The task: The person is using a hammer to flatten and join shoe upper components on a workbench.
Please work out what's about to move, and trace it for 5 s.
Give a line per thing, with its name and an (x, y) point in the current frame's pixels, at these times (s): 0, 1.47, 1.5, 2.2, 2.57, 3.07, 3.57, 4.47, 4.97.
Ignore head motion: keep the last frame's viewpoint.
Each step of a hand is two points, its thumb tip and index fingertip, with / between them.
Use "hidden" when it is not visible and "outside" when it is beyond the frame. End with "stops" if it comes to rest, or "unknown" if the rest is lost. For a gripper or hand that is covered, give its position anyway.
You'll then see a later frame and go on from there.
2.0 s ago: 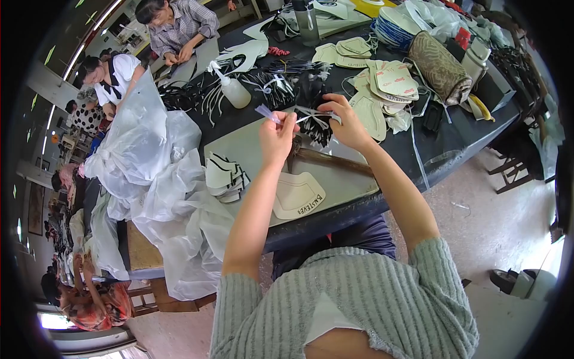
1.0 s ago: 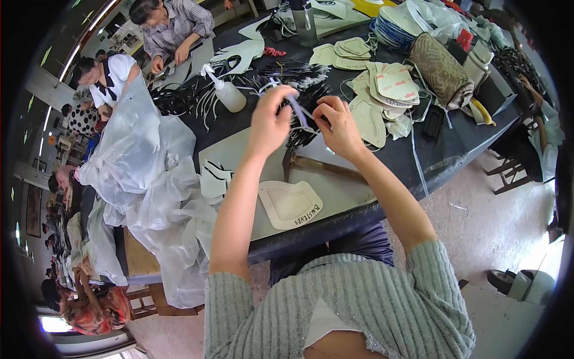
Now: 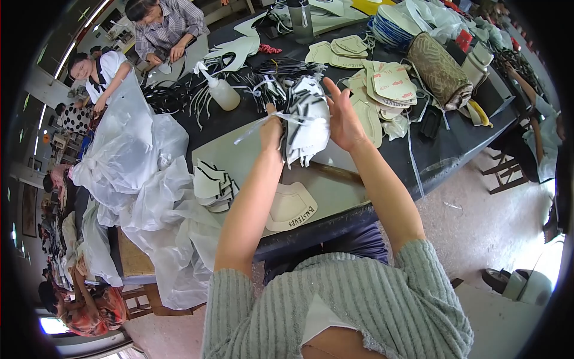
bundle of white black-edged shoe pieces: (306, 121) (318, 136) (317, 143) (344, 85) (320, 103) (307, 130) (214, 129) (297, 114) (298, 113)
pale plastic tie strip: (280, 118) (296, 105) (292, 99) (328, 96) (356, 93) (375, 57) (414, 121) (390, 125) (390, 125)
left hand: (271, 101)/(296, 105) (280, 87)/(282, 90) (274, 78)/(276, 80) (361, 106)/(336, 66) (302, 113)/(318, 102) (293, 158)/(290, 129) (213, 141)/(203, 125) (299, 123)/(285, 90) (296, 125)/(286, 105)
right hand: (346, 87)/(324, 79) (344, 129)/(318, 81) (347, 136)/(308, 87) (346, 78)/(367, 54) (419, 46)/(397, 35) outside (421, 94)/(420, 82) (306, 101)/(314, 84) (317, 99)/(326, 78)

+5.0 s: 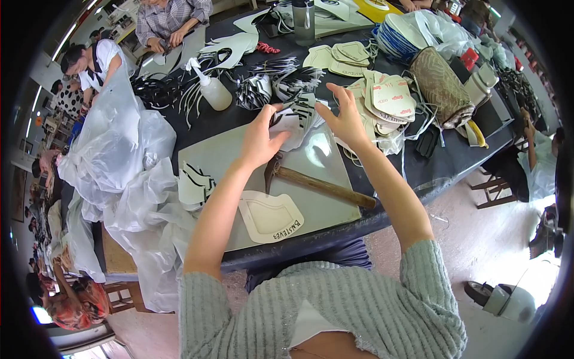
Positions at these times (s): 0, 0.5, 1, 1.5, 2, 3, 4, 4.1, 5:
small stack of white shoe pieces: hidden (277, 120) (256, 143) (252, 146) stops
single white black-edged shoe piece: hidden hidden hidden (245, 129) (262, 202) (273, 218) stops
left hand: (292, 133)/(284, 112) (286, 117)/(283, 103) (257, 137)/(243, 116) (227, 138)/(234, 131) (251, 208)/(242, 190) (273, 222)/(269, 213) (272, 224)/(269, 214) (273, 224)/(269, 214) (264, 220)/(258, 220)
right hand: (317, 108)/(329, 87) (326, 111)/(328, 90) (307, 129)/(305, 112) (283, 181)/(279, 173) (275, 210)/(281, 196) (305, 232)/(299, 221) (310, 243)/(315, 235) (305, 237)/(307, 229) (312, 233)/(292, 225)

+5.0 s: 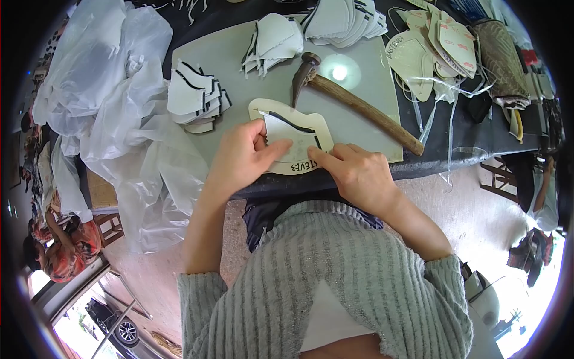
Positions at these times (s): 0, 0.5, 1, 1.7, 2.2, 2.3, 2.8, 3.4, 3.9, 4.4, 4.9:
wooden-handled hammer: (350, 100) (350, 100) (350, 100) (350, 100) (350, 100) (345, 96) (359, 122) (355, 135) (355, 134) (355, 131) (361, 131)
single white black-edged shoe piece: (291, 138) (289, 140) (288, 142) (295, 143) (300, 144) (300, 144) (299, 146) (300, 146) (299, 145) (300, 144) (306, 140)
left hand: (275, 140)/(267, 141) (275, 141)/(262, 147) (276, 143)/(265, 138) (292, 134)/(293, 131) (293, 145)/(302, 135) (293, 145)/(302, 135) (292, 144)/(300, 136) (294, 147)/(303, 135) (287, 144)/(296, 135) (288, 145)/(296, 136) (288, 138)/(294, 129)
right hand: (336, 166)/(313, 152) (337, 165)/(316, 151) (323, 152)/(309, 136) (326, 151)/(314, 132) (340, 140)/(328, 118) (347, 119)/(338, 92) (352, 127)/(366, 123) (344, 137)/(363, 133) (343, 138)/(364, 135) (342, 138)/(359, 131) (348, 136)/(365, 133)

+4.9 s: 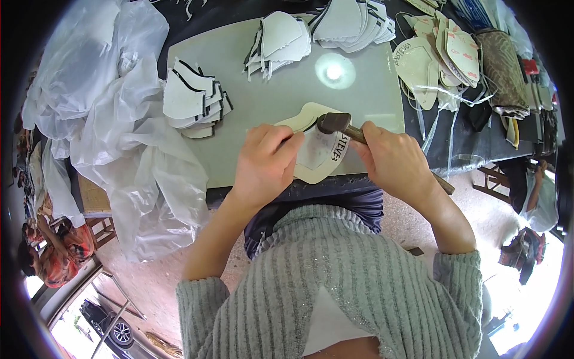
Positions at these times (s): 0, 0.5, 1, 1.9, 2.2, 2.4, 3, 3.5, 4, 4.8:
wooden-handled hammer: (363, 137) (366, 135) (363, 132) (359, 143) (364, 136) (356, 142) (347, 150) (351, 148) (342, 149) (333, 152)
left hand: (292, 144)/(299, 136) (294, 146)/(307, 132) (297, 153)/(309, 135) (290, 149)/(303, 140) (289, 149)/(300, 140) (289, 151)/(300, 142) (281, 156)/(292, 146) (277, 157)/(288, 148) (273, 158)/(284, 148) (274, 162)/(281, 150)
right hand: (354, 145)/(370, 141) (356, 139)/(375, 138) (354, 140)/(372, 138) (350, 150)/(367, 145) (346, 150)/(366, 144) (344, 153)/(362, 146) (339, 154)/(359, 147) (341, 154)/(358, 146) (332, 157)/(351, 150) (324, 161)/(343, 154)

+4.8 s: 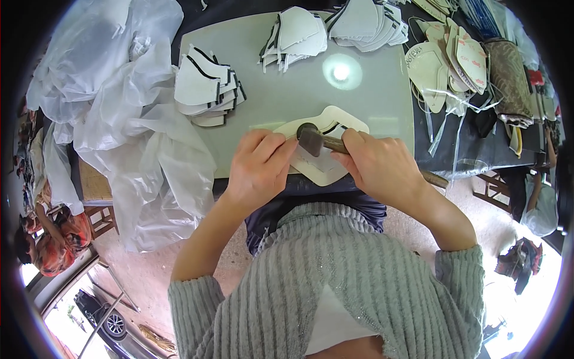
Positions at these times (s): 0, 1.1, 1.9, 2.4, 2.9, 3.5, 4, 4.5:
wooden-handled hammer: (345, 148) (340, 140) (378, 157) (352, 136) (367, 123) (396, 87) (396, 101) (396, 101)
cream template marked BNSTEVE3: (320, 145) (319, 147) (318, 156) (316, 155) (315, 151) (329, 153) (332, 140) (334, 140)
single white black-edged shoe piece: (319, 151) (316, 153) (318, 157) (315, 156) (314, 152) (327, 155) (332, 140) (332, 139)
left hand: (286, 154)/(294, 142) (286, 153)/(282, 147) (280, 134)/(287, 122) (265, 129)/(277, 109) (304, 167)/(289, 144) (292, 133)/(297, 126) (285, 141)/(289, 137) (296, 136)/(296, 134)
right hand: (337, 156)/(356, 150) (329, 150)/(348, 144) (369, 160)/(387, 156) (336, 146)/(355, 141) (350, 136)/(360, 132) (385, 87)/(398, 87) (331, 172)/(328, 144) (331, 171)/(326, 143)

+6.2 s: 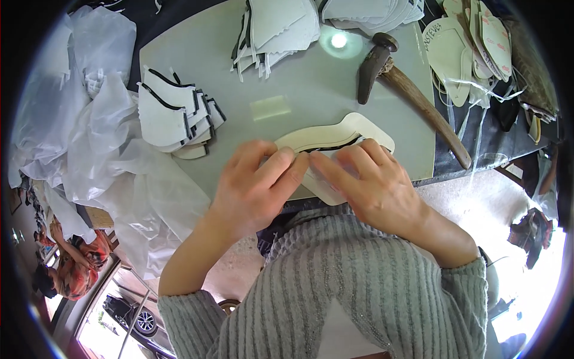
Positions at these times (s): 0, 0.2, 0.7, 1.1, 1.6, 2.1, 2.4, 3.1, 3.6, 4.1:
wooden-handled hammer: (408, 92) (408, 92) (408, 92) (425, 86) (383, 147) (373, 144) (374, 128) (372, 152) (389, 141) (387, 138)
left hand: (282, 177)/(301, 155) (289, 179)/(301, 157) (293, 179)/(304, 156) (289, 174)/(300, 154) (289, 167)/(305, 152) (289, 162)/(292, 160) (286, 159)/(283, 150) (288, 164)/(293, 160) (299, 151)/(297, 150) (290, 146)/(288, 145)
right hand: (345, 183)/(319, 156) (343, 186)/(319, 155) (354, 170)/(341, 148) (433, 105)/(429, 79) (375, 166)/(398, 161) (369, 164)/(396, 160) (372, 156)/(397, 151) (374, 169)/(399, 160) (386, 155)/(397, 166) (389, 155)/(401, 162)

